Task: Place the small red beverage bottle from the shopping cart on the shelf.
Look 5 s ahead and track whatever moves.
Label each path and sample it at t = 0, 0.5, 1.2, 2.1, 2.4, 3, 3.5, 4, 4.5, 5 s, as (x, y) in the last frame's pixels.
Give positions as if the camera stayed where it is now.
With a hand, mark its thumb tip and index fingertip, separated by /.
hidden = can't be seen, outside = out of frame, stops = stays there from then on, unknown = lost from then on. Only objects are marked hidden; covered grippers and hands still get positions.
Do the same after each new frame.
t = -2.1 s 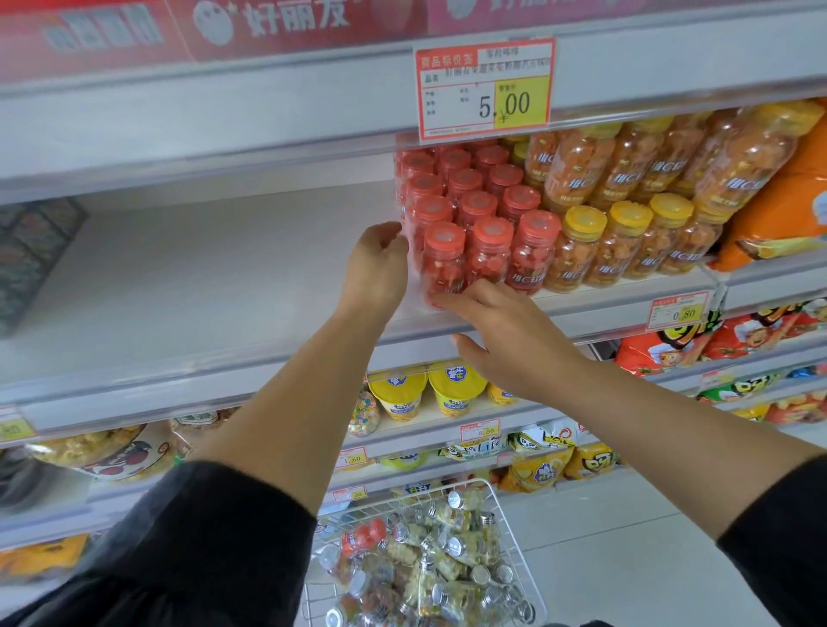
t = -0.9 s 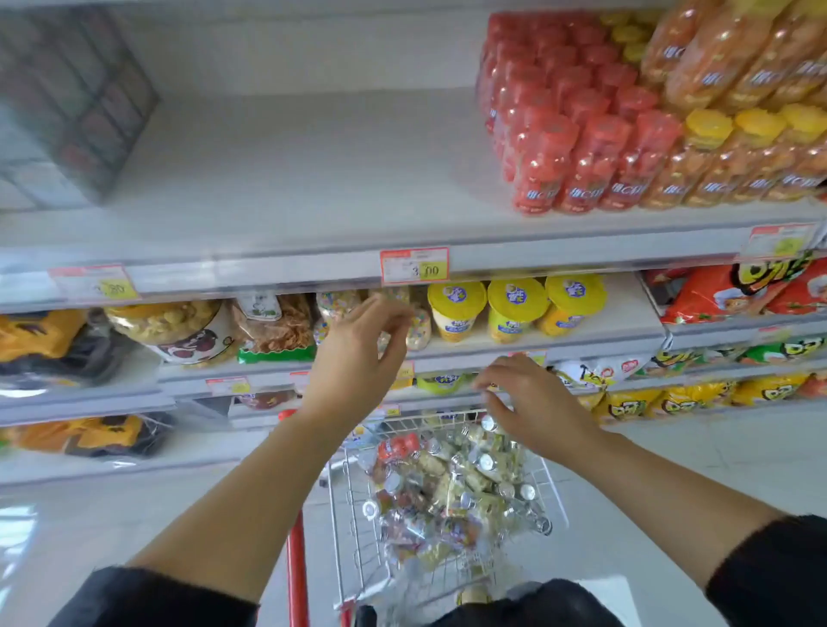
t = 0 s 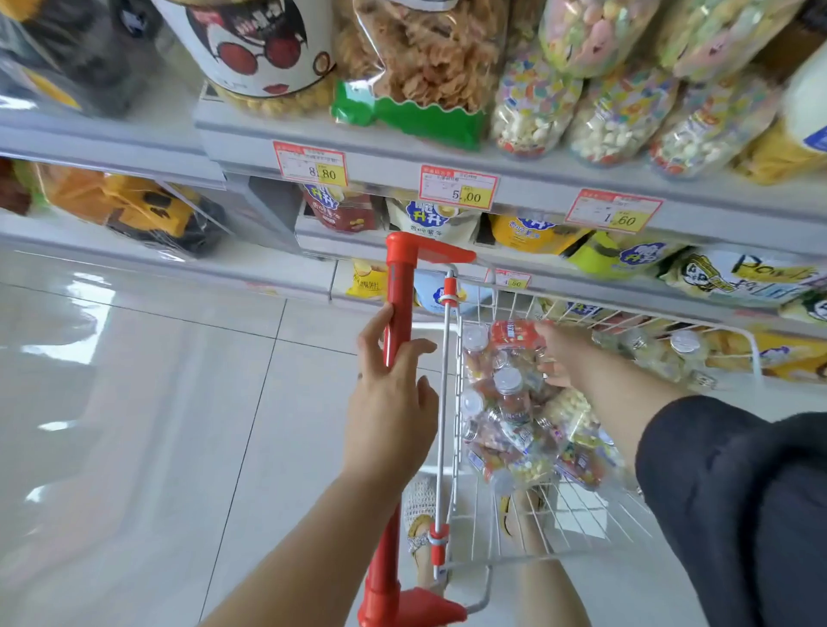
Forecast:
small red bottle: (517, 335) (542, 338) hidden hidden hidden hidden hidden hidden hidden hidden
right hand: (535, 329)/(534, 345) (538, 349)/(559, 326) unknown

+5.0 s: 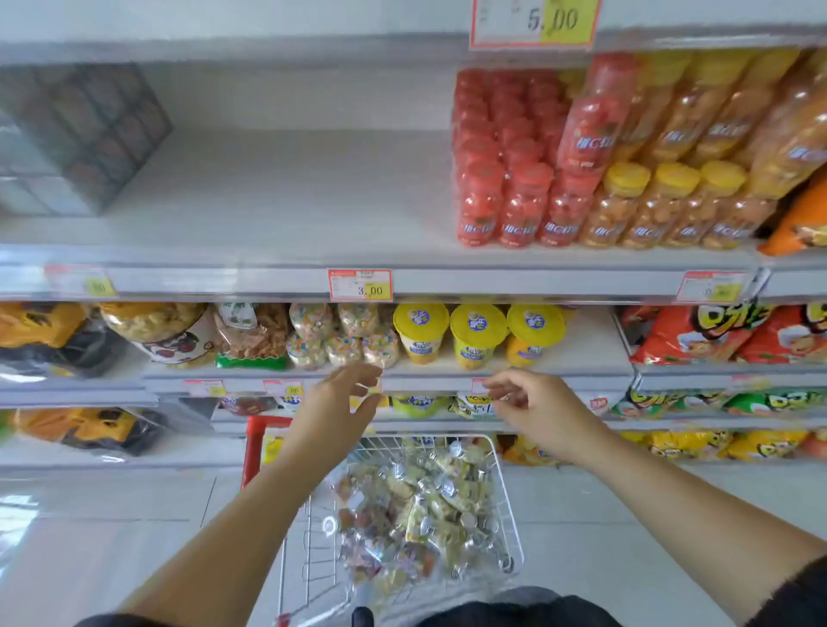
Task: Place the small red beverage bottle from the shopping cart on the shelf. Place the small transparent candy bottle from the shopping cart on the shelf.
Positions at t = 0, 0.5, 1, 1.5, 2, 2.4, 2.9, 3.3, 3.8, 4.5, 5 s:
shopping cart with red handle: (394, 524) (357, 528) (326, 535) (207, 540) (330, 432) stops
small transparent candy bottle: hidden hidden (389, 566) (389, 566) (313, 574) (313, 556) (315, 480) (325, 385) (426, 217) (443, 220) (439, 206)
small transparent candy bottle: hidden hidden (275, 518) (275, 518) (275, 518) (276, 516) (224, 477) (174, 369) (328, 206) (369, 209) (397, 199)
left hand: (375, 399)/(384, 376) (326, 545)/(342, 517) (270, 573)/(289, 541) (191, 557)/(217, 528) (199, 558)/(225, 529) (263, 514)/(265, 491) (226, 487)/(220, 463) (180, 368)/(169, 342) (346, 201)/(331, 158) (378, 206)/(374, 167) (401, 227)/(396, 176)
right hand: (494, 410)/(482, 393) (438, 588)/(445, 576) outside/(415, 615) outside/(325, 598) (302, 587)/(308, 566) (286, 573)/(292, 544) (285, 524)/(279, 476) (286, 409)/(288, 390) (420, 238)/(400, 188) (442, 214)/(423, 170) (434, 296)/(429, 245)

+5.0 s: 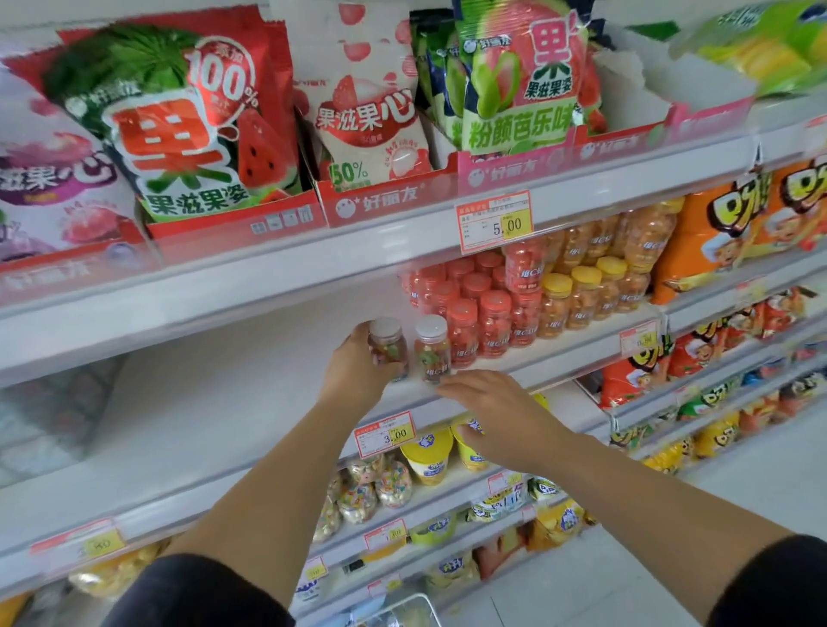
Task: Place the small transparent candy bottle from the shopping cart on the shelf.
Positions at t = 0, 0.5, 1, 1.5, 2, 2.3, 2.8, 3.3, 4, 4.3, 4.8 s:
small transparent candy bottle: (388, 348) (406, 322) (410, 319) stops
left hand: (400, 370)/(379, 329) (408, 346)/(400, 315) (400, 364)/(399, 314) (419, 357)/(412, 309) (408, 362)/(395, 314) (389, 366)/(383, 317) (315, 561)/(334, 525) outside outside outside outside
right hand: (455, 421)/(433, 379) (449, 420)/(426, 382) (441, 416)/(421, 379) (456, 410)/(436, 377) (455, 411)/(436, 379) (454, 416)/(435, 381) (435, 577)/(418, 568) outside outside outside outside

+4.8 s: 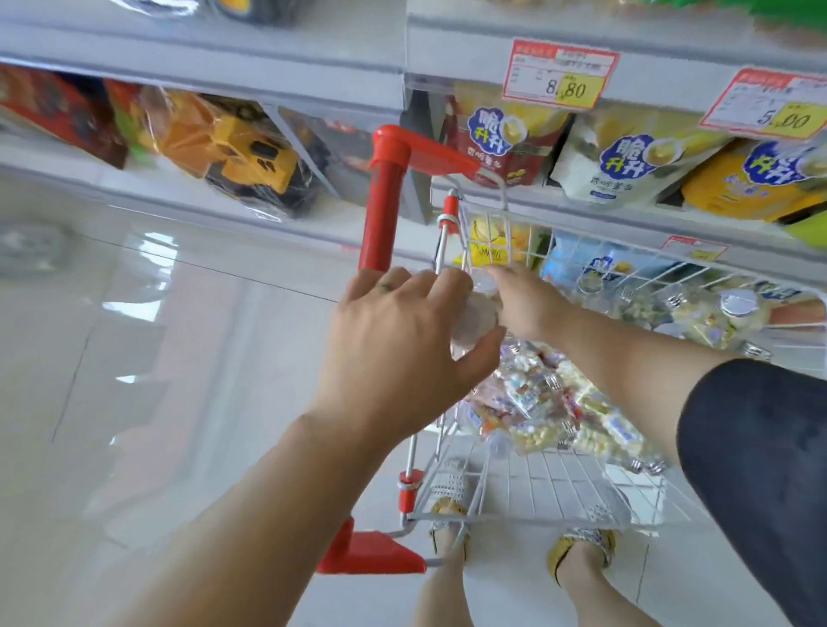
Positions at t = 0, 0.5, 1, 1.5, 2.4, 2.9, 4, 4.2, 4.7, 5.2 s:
small transparent candy bottle: (470, 323) (533, 343) hidden hidden hidden hidden hidden hidden hidden hidden
small transparent candy bottle: (485, 287) (564, 307) hidden hidden hidden hidden hidden hidden hidden hidden
left hand: (495, 325)/(459, 310) (581, 355)/(518, 331) unknown
right hand: (487, 311)/(485, 272) (547, 328)/(552, 288) unknown

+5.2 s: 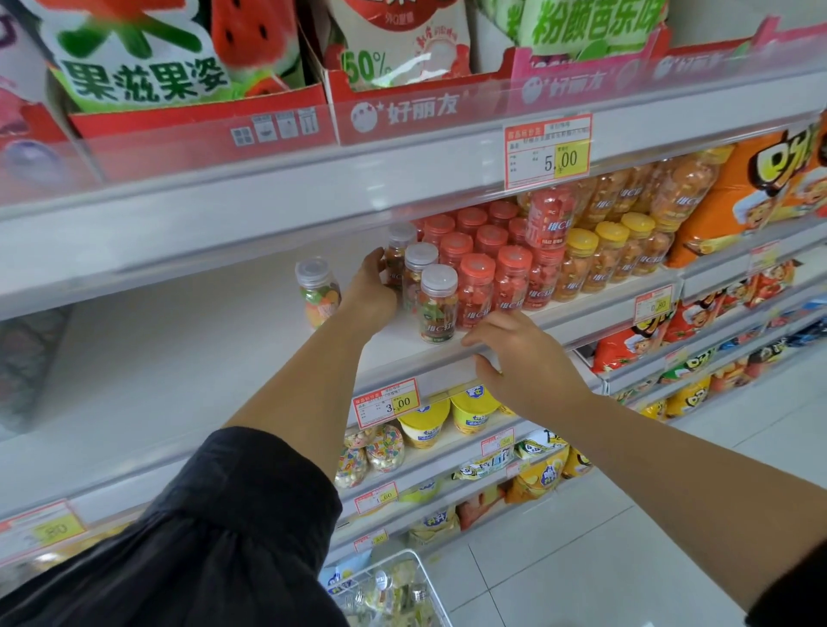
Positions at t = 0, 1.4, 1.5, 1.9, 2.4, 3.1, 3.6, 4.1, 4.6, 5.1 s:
small transparent candy bottle: (319, 293) (338, 279) (347, 278) (349, 267) (377, 242) (387, 243) (390, 236) stops
left hand: (388, 296)/(383, 254) (357, 301)/(324, 288) (356, 301)/(325, 276) (365, 289)/(333, 272) (377, 258)/(365, 246) (378, 268)/(383, 245) (295, 485)/(312, 452) outside outside outside
right hand: (484, 362)/(468, 350) (487, 355)/(470, 346) (487, 356)/(470, 346) (488, 353)/(470, 345) (486, 358)/(469, 351) (487, 363)/(468, 353) (433, 485)/(414, 475) outside outside outside

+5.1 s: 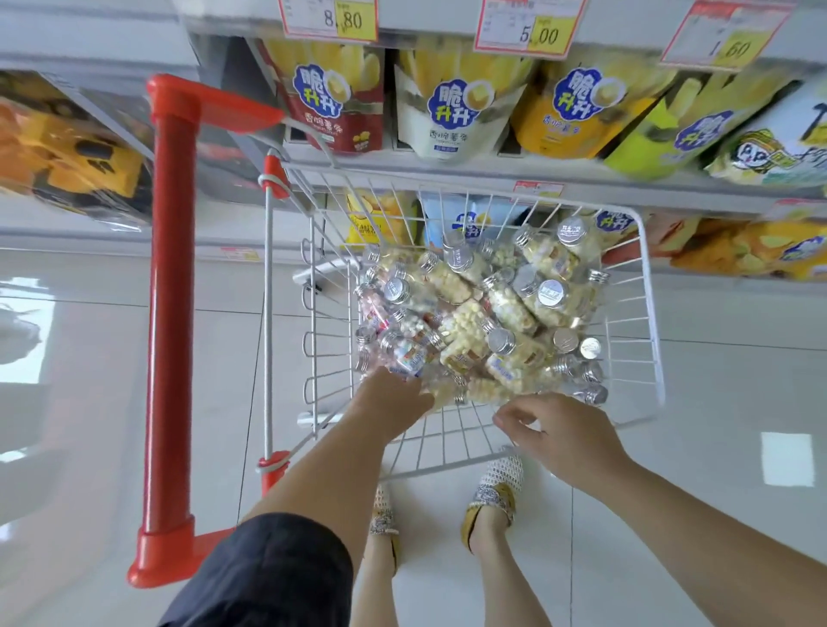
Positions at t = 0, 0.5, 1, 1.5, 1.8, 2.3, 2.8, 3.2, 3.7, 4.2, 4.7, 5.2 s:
left hand: (393, 407)/(422, 393) (414, 395)/(419, 360) unknown

